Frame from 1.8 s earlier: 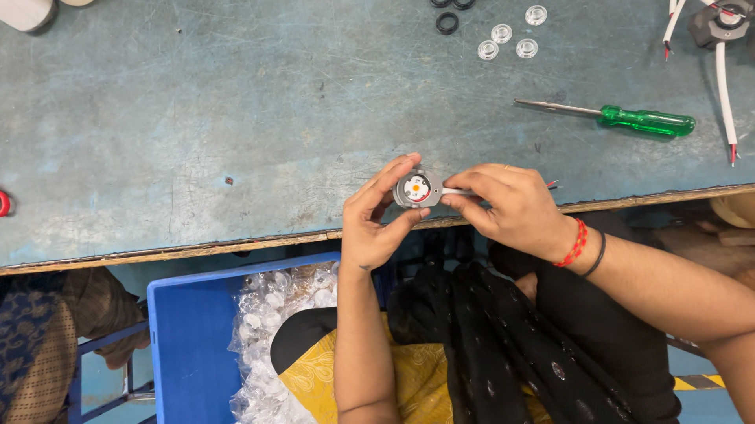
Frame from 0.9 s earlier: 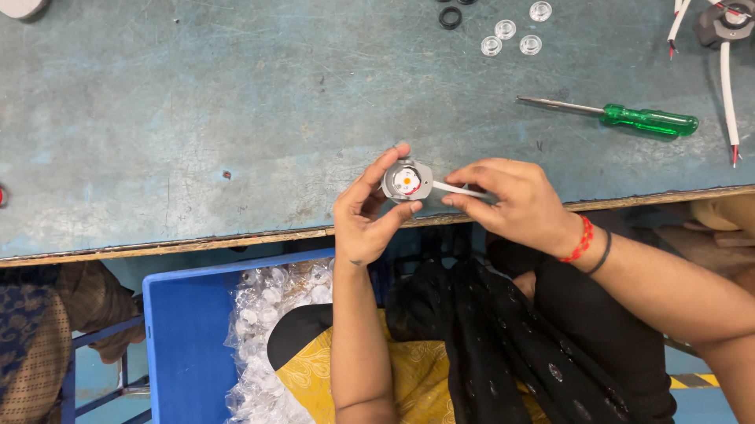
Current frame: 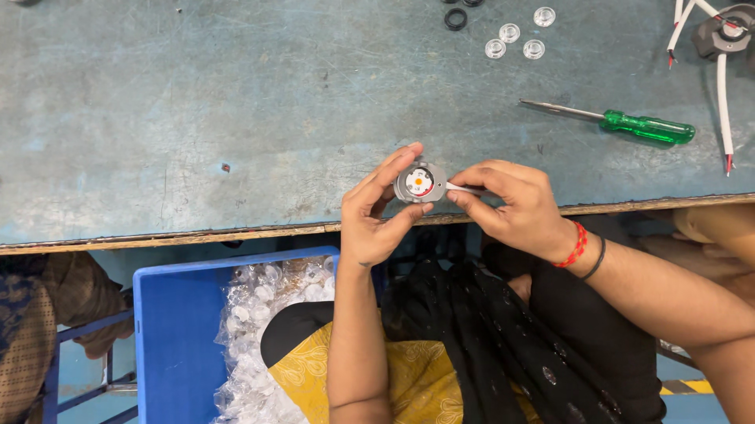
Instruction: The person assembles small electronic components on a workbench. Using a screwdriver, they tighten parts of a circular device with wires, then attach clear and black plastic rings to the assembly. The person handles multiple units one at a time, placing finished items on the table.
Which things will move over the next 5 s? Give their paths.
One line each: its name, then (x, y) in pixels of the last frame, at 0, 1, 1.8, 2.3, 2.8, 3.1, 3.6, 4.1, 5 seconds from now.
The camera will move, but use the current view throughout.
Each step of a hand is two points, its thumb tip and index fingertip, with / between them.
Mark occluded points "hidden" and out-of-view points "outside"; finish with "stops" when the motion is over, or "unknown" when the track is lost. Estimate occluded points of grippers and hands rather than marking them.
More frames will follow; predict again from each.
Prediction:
grey round LED housing with white cable: (421, 183) (394, 179) (359, 185) (398, 171) (427, 180) (433, 176) (439, 169) stops
clear plastic lens: (495, 48) (495, 48) (495, 48) (495, 48) (495, 48) (495, 48) (505, 43) (471, 103) (437, 165)
left hand: (425, 208)/(413, 153) (402, 200)/(384, 154) (378, 209)/(336, 163) (411, 186)/(389, 146) (435, 199)/(419, 151) (443, 197)/(418, 140) (442, 195)/(425, 134) stops
right hand: (452, 194)/(457, 184) (450, 227)/(471, 211) (444, 277)/(449, 255) (441, 294)/(452, 268) (456, 234)/(457, 222) (497, 24)/(491, 17) (510, 55)/(507, 32) (477, 110)/(481, 96) (447, 167)/(435, 154)

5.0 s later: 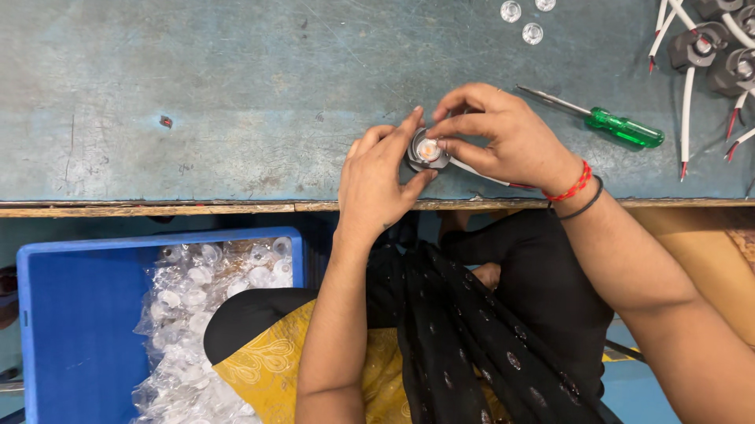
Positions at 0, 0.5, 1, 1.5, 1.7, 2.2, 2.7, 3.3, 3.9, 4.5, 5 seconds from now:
black plastic ring: outside outside outside outside outside outside outside outside outside outside (500, 44)
left hand: (434, 178)/(419, 108) (432, 177)/(417, 105) (432, 178)/(415, 103) (433, 179)/(416, 105) (434, 178)/(417, 104) (442, 168)/(424, 92) (444, 168)/(426, 93) (441, 171)/(423, 97) (428, 170)/(414, 103) stops
right hand: (441, 151)/(431, 136) (435, 158)/(426, 143) (448, 154)/(431, 148) (447, 153)/(432, 149) (443, 153)/(431, 149) (462, 147)/(440, 138) (461, 145)/(441, 138) (461, 141)/(445, 133) (507, 61)/(503, 35) (454, 17)/outside (491, 64)/(498, 54)

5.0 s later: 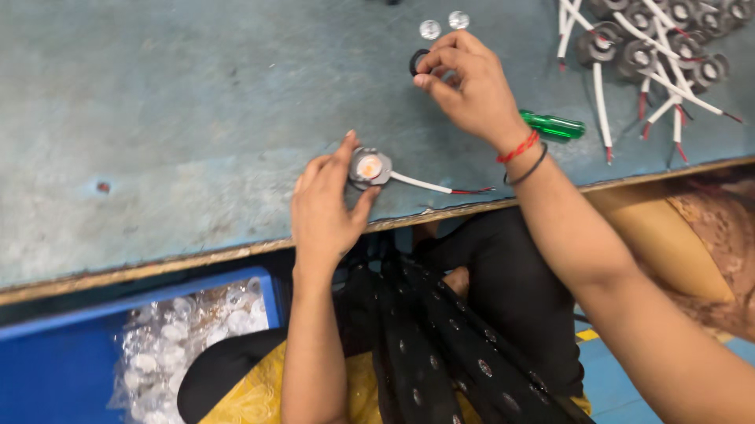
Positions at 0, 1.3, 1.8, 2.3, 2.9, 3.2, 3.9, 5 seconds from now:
clear plastic lens: (369, 167) (372, 165) (373, 164) (373, 165) (373, 165) (373, 165) (374, 164) (381, 156)
black plastic ring: (421, 64) (417, 125) (420, 130) (421, 135) (418, 134) (419, 125) (388, 164) (365, 165)
left hand: (375, 193)/(351, 132) (378, 192)/(352, 130) (380, 190)/(353, 130) (380, 191)/(352, 130) (380, 190)/(353, 130) (381, 191)/(353, 129) (382, 190)/(344, 121) (386, 185)/(347, 112)
right hand: (420, 81)/(425, 71) (429, 130)/(419, 119) (417, 144)/(412, 118) (426, 122)/(415, 116) (420, 148)/(420, 122) (422, 142)/(421, 119) (400, 173)/(393, 146) (409, 146)/(389, 134)

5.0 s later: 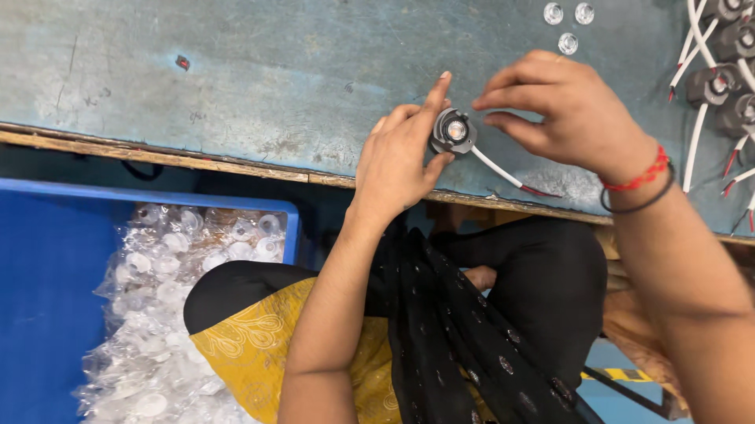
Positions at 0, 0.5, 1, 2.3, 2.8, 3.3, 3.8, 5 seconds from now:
left hand: (447, 162)/(443, 73) (454, 157)/(438, 67) stops
right hand: (491, 130)/(478, 110) (472, 140)/(451, 115) (474, 139)/(457, 113) (470, 139)/(458, 112) (473, 138)/(459, 112) (468, 140)/(463, 111) (466, 139)/(453, 114) (463, 139)/(465, 127)

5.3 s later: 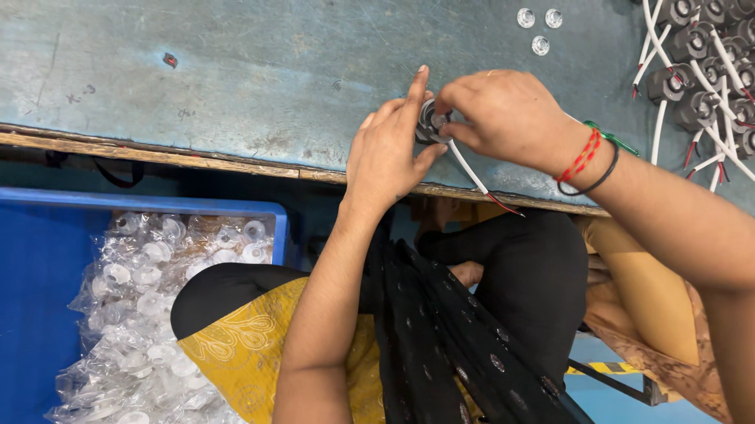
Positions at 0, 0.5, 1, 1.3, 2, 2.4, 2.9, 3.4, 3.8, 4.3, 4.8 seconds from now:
black plastic ring: (438, 120) (434, 124) (436, 122) (438, 124) (467, 78) (514, 34) stops
black plastic ring: hidden hidden outside outside outside outside (479, 18) (489, 79) (438, 113) stops
right hand: (448, 133)/(447, 115) (445, 130)/(442, 123) (439, 136)/(432, 119) (444, 141)/(439, 127) (473, 92)/(473, 83) (518, 1)/outside (481, 27)/(484, 18) (490, 101)/(492, 90) (446, 133)/(449, 121) (456, 132)/(438, 103) (456, 133)/(447, 107)

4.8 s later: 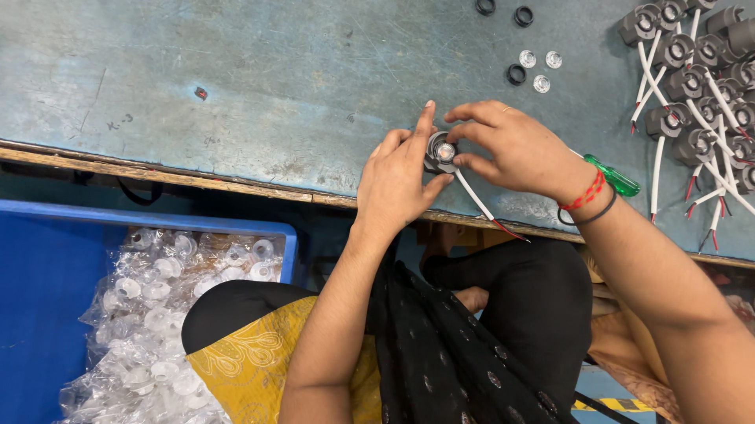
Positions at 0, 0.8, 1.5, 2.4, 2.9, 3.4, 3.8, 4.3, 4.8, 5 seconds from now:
grey round LED housing with white cable: (442, 153) (441, 154) (442, 154) (435, 155) (403, 164) (418, 162) (435, 155) stops
clear plastic lens: (445, 152) (445, 153) (445, 153) (439, 155) (408, 159) (422, 159) (438, 154) stops
left hand: (448, 182)/(426, 101) (448, 183)/(428, 101) (448, 182)/(428, 103) (440, 182)/(421, 106) (416, 185)/(394, 109) (425, 184)/(403, 111) (437, 184)/(420, 108) stops
right hand: (461, 164)/(452, 140) (457, 167)/(441, 141) (457, 164)/(440, 143) (446, 170)/(439, 143) (409, 173)/(401, 151) (431, 171)/(421, 151) (441, 171)/(436, 144) (444, 172)/(440, 144) (442, 168)/(446, 144) (443, 169)/(453, 140)

